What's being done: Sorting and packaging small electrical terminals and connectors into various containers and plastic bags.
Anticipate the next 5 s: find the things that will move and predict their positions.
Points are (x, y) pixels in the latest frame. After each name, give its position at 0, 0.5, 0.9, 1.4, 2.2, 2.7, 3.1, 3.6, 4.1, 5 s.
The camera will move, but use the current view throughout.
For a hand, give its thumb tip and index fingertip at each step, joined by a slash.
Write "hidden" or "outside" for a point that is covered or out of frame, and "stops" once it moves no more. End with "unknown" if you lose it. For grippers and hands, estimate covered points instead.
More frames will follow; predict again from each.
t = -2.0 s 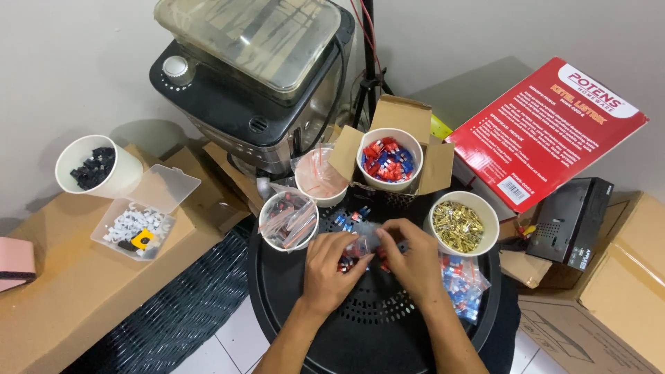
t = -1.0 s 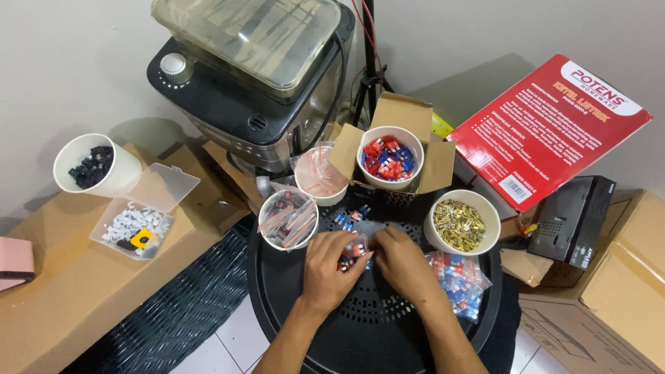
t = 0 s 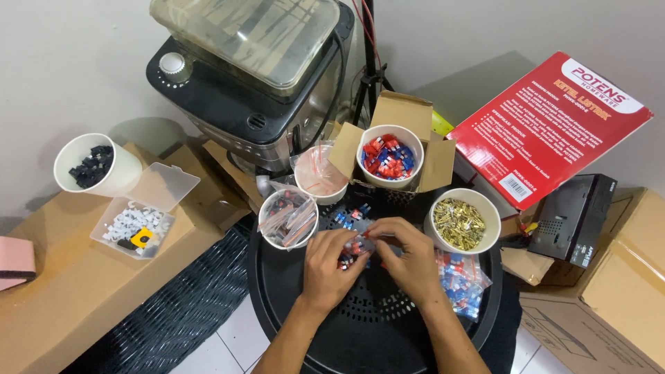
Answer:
right hand: (376, 240)/(368, 235) (368, 243)/(364, 237) (369, 243)/(364, 239) (375, 260)/(379, 249) (370, 242)/(370, 236) (364, 244)/(362, 241) (386, 232)/(385, 223) (397, 252)/(385, 230) (385, 252)/(373, 240) (359, 249)/(356, 242)

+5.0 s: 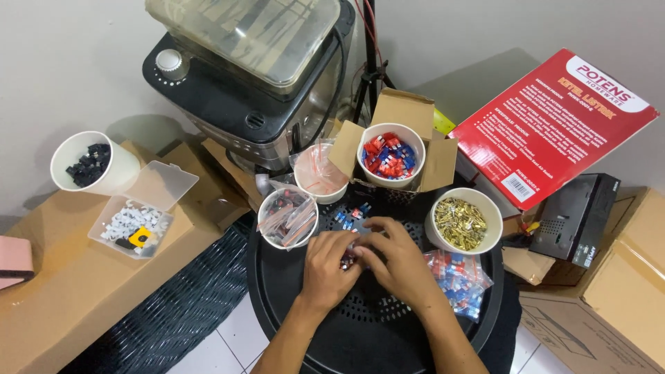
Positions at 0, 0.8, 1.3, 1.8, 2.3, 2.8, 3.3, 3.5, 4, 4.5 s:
left hand: (361, 249)/(358, 236) (368, 259)/(357, 233) (372, 260)/(367, 246) (360, 254)/(361, 243) (363, 252)/(361, 245) (366, 253)/(364, 248) (363, 252)/(363, 245) (362, 253)/(362, 244) (356, 251)/(360, 242) (350, 248)/(353, 238)

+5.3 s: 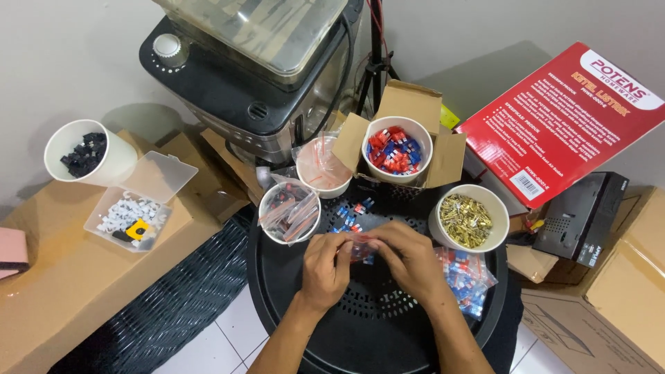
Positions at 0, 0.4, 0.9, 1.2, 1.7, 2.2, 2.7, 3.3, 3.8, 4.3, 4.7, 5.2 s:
left hand: (348, 244)/(352, 238) (353, 248)/(359, 238) (359, 248)/(360, 246) (358, 249)/(362, 250) (358, 250)/(361, 249) (358, 249)/(361, 249) (358, 250)/(363, 253) (356, 248)/(361, 251) (357, 247)/(361, 249) (355, 247)/(360, 248) (355, 248)/(359, 250) (360, 245)/(363, 246)
right hand: (371, 243)/(363, 235) (371, 242)/(367, 239) (367, 249)/(365, 249) (367, 249)/(364, 249) (367, 249)/(363, 246) (367, 249)/(364, 247) (366, 248)/(362, 246) (366, 246)/(364, 246) (364, 245)/(364, 244) (365, 248)/(367, 250) (365, 246)/(365, 247) (363, 245)/(360, 243)

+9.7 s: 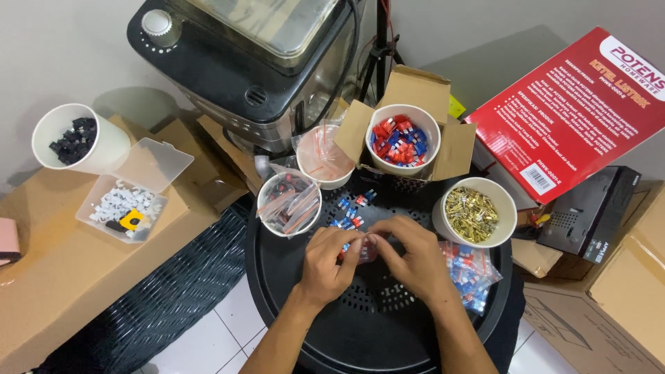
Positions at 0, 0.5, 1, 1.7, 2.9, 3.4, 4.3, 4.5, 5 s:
small clear zip bag of red and blue fuses: (363, 248) (362, 248) (359, 248) (361, 248) (361, 245) (374, 254) (467, 264) (472, 267) (464, 260)
left hand: (359, 240)/(366, 235) (361, 236)/(365, 235) (362, 238)/(361, 241) (367, 240)/(364, 244) (363, 234)/(364, 232) (375, 245)/(378, 241) (389, 249)/(389, 254) (390, 254)/(389, 257) (388, 260)/(387, 261)
right hand: (371, 236)/(366, 232) (374, 236)/(368, 231) (369, 239)/(368, 238) (369, 237)/(370, 236) (368, 225)/(367, 229) (379, 249)/(376, 236) (470, 265)/(485, 251) (466, 253)/(476, 247) (396, 244)/(395, 243)

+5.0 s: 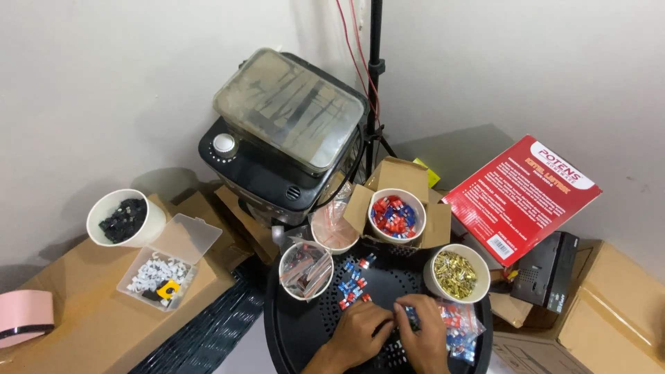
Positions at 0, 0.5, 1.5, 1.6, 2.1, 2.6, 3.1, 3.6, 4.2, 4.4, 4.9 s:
small empty clear zip bag: hidden hidden (337, 220) (338, 228) (358, 252) (362, 254) (361, 250) (363, 262) (369, 265) (376, 266) (363, 270)
left hand: (393, 321)/(392, 322) (384, 312)/(381, 313) (396, 323)/(395, 313) (398, 326)/(394, 315) (397, 328)/(394, 322) (369, 291)/(366, 284) (351, 264)/(357, 255) (365, 268)/(363, 265) (370, 281)/(371, 277) stops
right hand: (398, 306)/(397, 305) (350, 250)/(335, 230) (352, 259)/(335, 233) (354, 256)/(343, 236) (373, 261)/(368, 251) (379, 259)/(373, 249) (379, 259)/(373, 252) (376, 262)/(373, 249) (373, 281)/(366, 259) (379, 282)/(372, 261) (375, 279)/(370, 276)

